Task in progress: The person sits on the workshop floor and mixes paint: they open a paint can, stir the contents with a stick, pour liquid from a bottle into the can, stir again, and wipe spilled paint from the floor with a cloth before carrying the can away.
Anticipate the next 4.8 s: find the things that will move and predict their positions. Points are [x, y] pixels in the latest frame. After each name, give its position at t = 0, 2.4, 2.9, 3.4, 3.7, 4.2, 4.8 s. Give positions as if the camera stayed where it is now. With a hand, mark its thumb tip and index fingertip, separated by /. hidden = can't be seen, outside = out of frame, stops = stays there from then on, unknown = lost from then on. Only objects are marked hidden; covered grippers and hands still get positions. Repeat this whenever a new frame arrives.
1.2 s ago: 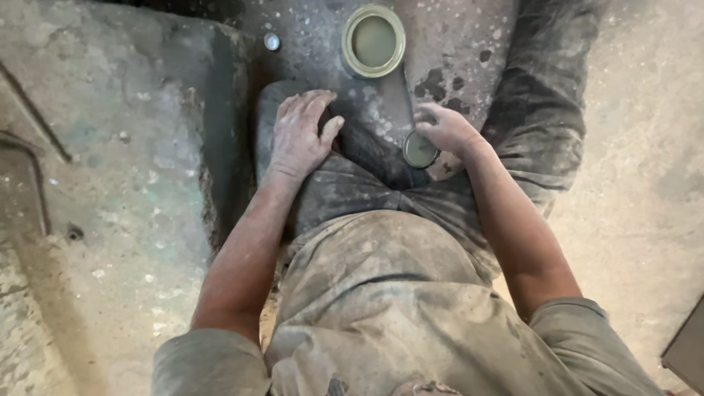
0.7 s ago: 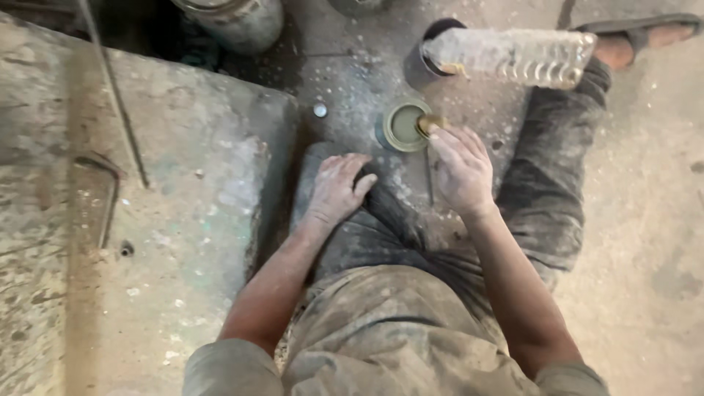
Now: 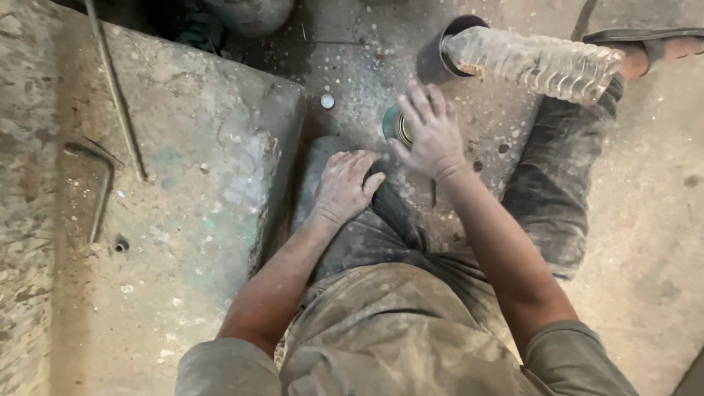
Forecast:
teal and white paint can: [395, 126] hidden outside outside stops
round metal can lid: [407, 129] hidden outside hidden hidden hidden hidden
clear plastic bottle: [533, 64] [533, 64] [533, 64] [533, 64] [533, 64] [530, 55] [533, 7]
left hand: [382, 176]/[377, 156] [443, 189]/[449, 183] [432, 197]/[440, 192] [417, 187]/[428, 165] [387, 202]/[390, 185] [367, 200]/[367, 167] [351, 96]/[341, 82]

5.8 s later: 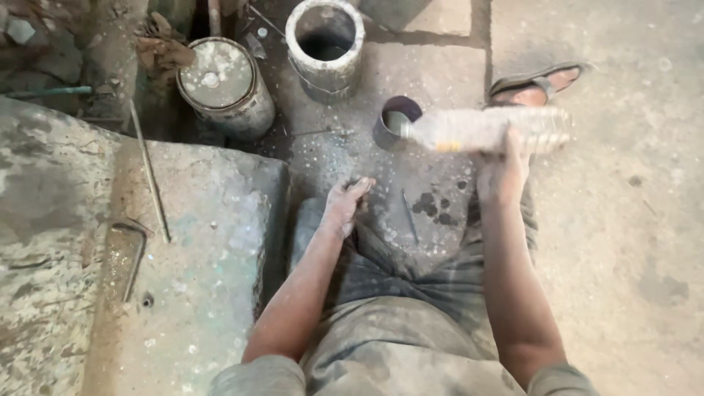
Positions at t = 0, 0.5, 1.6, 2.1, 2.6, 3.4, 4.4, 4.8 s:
clear plastic bottle: [489, 130] [532, 228] [456, 292] [441, 259] [439, 46] hidden hidden hidden
small white bottle cap: hidden [414, 193] [387, 257] hidden hidden hidden hidden hidden
white-rimmed grey pot: [326, 49] [326, 49] [326, 49] [326, 49] [326, 49] [338, 89] [346, 158] [347, 162]
left hand: [368, 178]/[368, 174] [414, 195]/[413, 175] [385, 256]/[387, 234] [366, 223]/[361, 219] [338, 152]/[326, 131] [307, 133]/[286, 111] [334, 149]/[335, 126] [340, 153]/[343, 131]
right hand: [510, 136]/[514, 122] [550, 220]/[541, 187] [495, 280]/[520, 248] [496, 256]/[500, 239] [497, 99]/[488, 80] [347, 134]/[346, 122] [333, 171]/[331, 165] [341, 188]/[338, 186]

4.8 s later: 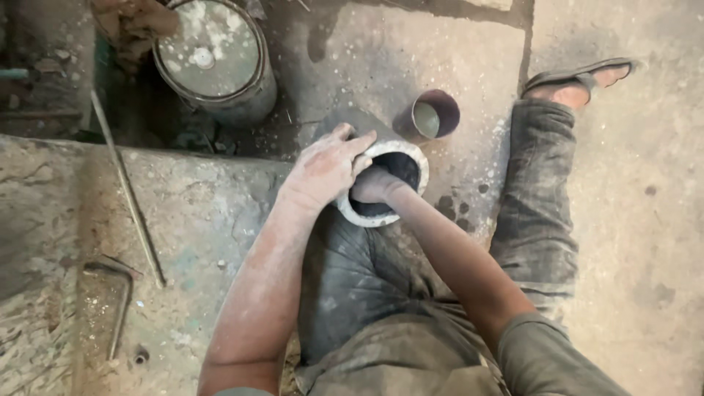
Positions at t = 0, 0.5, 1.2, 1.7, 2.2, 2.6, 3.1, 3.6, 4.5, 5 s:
white-rimmed grey pot: [374, 173] [381, 173] [379, 174] [371, 164] [374, 153] [373, 154] [375, 154] [373, 154] [339, 132] [339, 132]
dark purple cloth: hidden hidden hidden [390, 164] [400, 136] [389, 144] [393, 139] [392, 134] [460, 128] [473, 131]
left hand: [367, 162]/[372, 135] [371, 166]/[375, 137] [372, 158]/[371, 136] [357, 140]/[357, 117] [347, 134]/[352, 114] [348, 134]/[353, 115] [347, 134]/[353, 115] [348, 134]/[352, 117] [436, 147]/[434, 118] [473, 126]/[473, 104]
right hand: [350, 185]/[346, 180] [355, 182]/[349, 178] [365, 205]/[360, 194] [403, 144]/[380, 141] [394, 138]/[385, 116] [387, 143]/[385, 125] [411, 105]/[400, 138] [399, 102]/[398, 134] [486, 126]/[485, 85] [494, 111]/[467, 89]

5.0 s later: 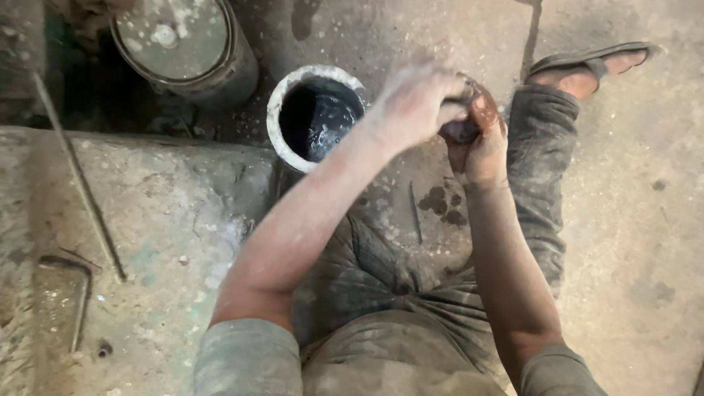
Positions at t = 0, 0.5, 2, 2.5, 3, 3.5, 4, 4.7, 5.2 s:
dark purple cloth: [461, 121] [477, 98] [440, 74] [445, 74] [449, 69] [454, 64] [463, 129] [476, 247] [462, 231]
thin stirring stick: [416, 212] [416, 212] [416, 212] [416, 212] [414, 195] [454, 242] [337, 254] [85, 280] [85, 280]
left hand: [462, 115]/[463, 91] [452, 69]/outside [340, 125]/[346, 88] [356, 152]/[358, 150] [423, 227]/[431, 211] [417, 244]/[427, 236] [91, 249]/[78, 245] [456, 254]/[453, 240] [454, 212]/[443, 198]
right hand: [482, 100]/[456, 74] [457, 102]/[461, 78] [450, 59]/[446, 54] [461, 45]/[452, 46] unknown

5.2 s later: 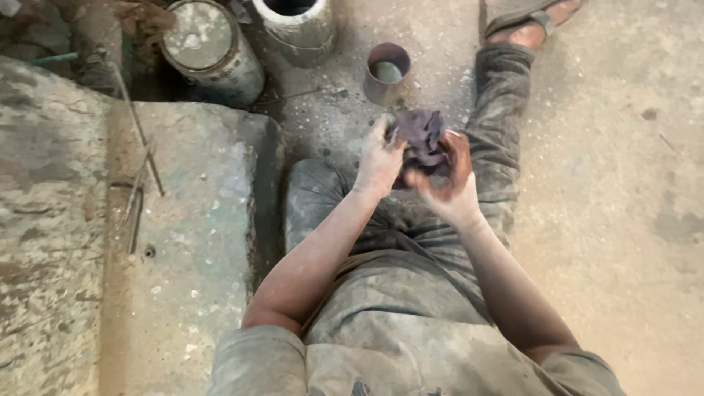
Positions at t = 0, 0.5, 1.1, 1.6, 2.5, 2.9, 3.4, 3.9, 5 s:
dark purple cloth: [421, 140] [432, 133] [527, 104] [702, 80] [437, 101] [425, 112] [397, 138] [404, 42] [418, 63]
left hand: [411, 125]/[405, 122] [388, 109]/[352, 86] [357, 178]/[360, 150] [373, 157]/[374, 150] [342, 127]/[337, 112] [430, 127]/[419, 56] [406, 82]/[405, 39] outside outside
right hand: [424, 175]/[451, 141] [477, 114]/[466, 115] [640, 31]/[634, 26] outside [484, 125]/[509, 75] [450, 112]/[448, 78] [465, 142]/[471, 140] [515, 103]/[527, 90] [531, 60]/[539, 45]

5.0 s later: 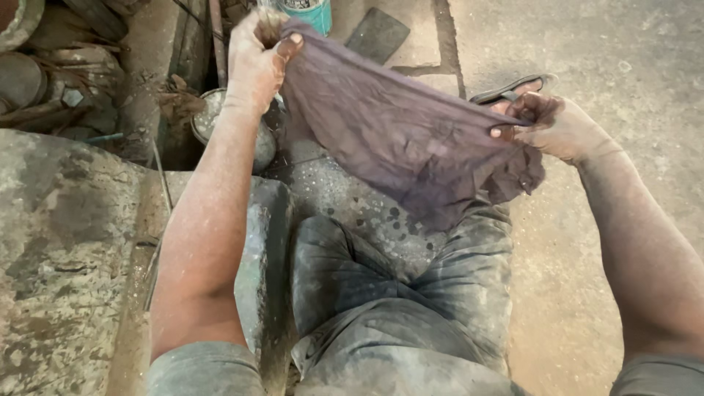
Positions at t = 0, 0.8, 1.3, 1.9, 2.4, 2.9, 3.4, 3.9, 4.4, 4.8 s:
dark purple cloth: [407, 137] [440, 198] [412, 204] [418, 215] [419, 221] [421, 221] [443, 222] [435, 235] [446, 225] [495, 217]
left hand: [304, 36]/[292, 27] [327, 187]/[337, 186] [375, 182]/[388, 186] [396, 232]/[391, 206] [401, 185]/[401, 175] [423, 187]/[412, 193] [440, 186]/[430, 188] [442, 196]/[435, 197] [408, 191]/[404, 191] [373, 180]/[375, 177]
right hand: [502, 133]/[508, 121] [491, 172]/[466, 157] [483, 187]/[468, 182] [445, 214]/[436, 195] [448, 216]/[438, 199] [432, 227]/[435, 201] [445, 230]/[448, 207] [441, 238]/[439, 213] [470, 232]/[467, 208] [517, 225]/[513, 204]

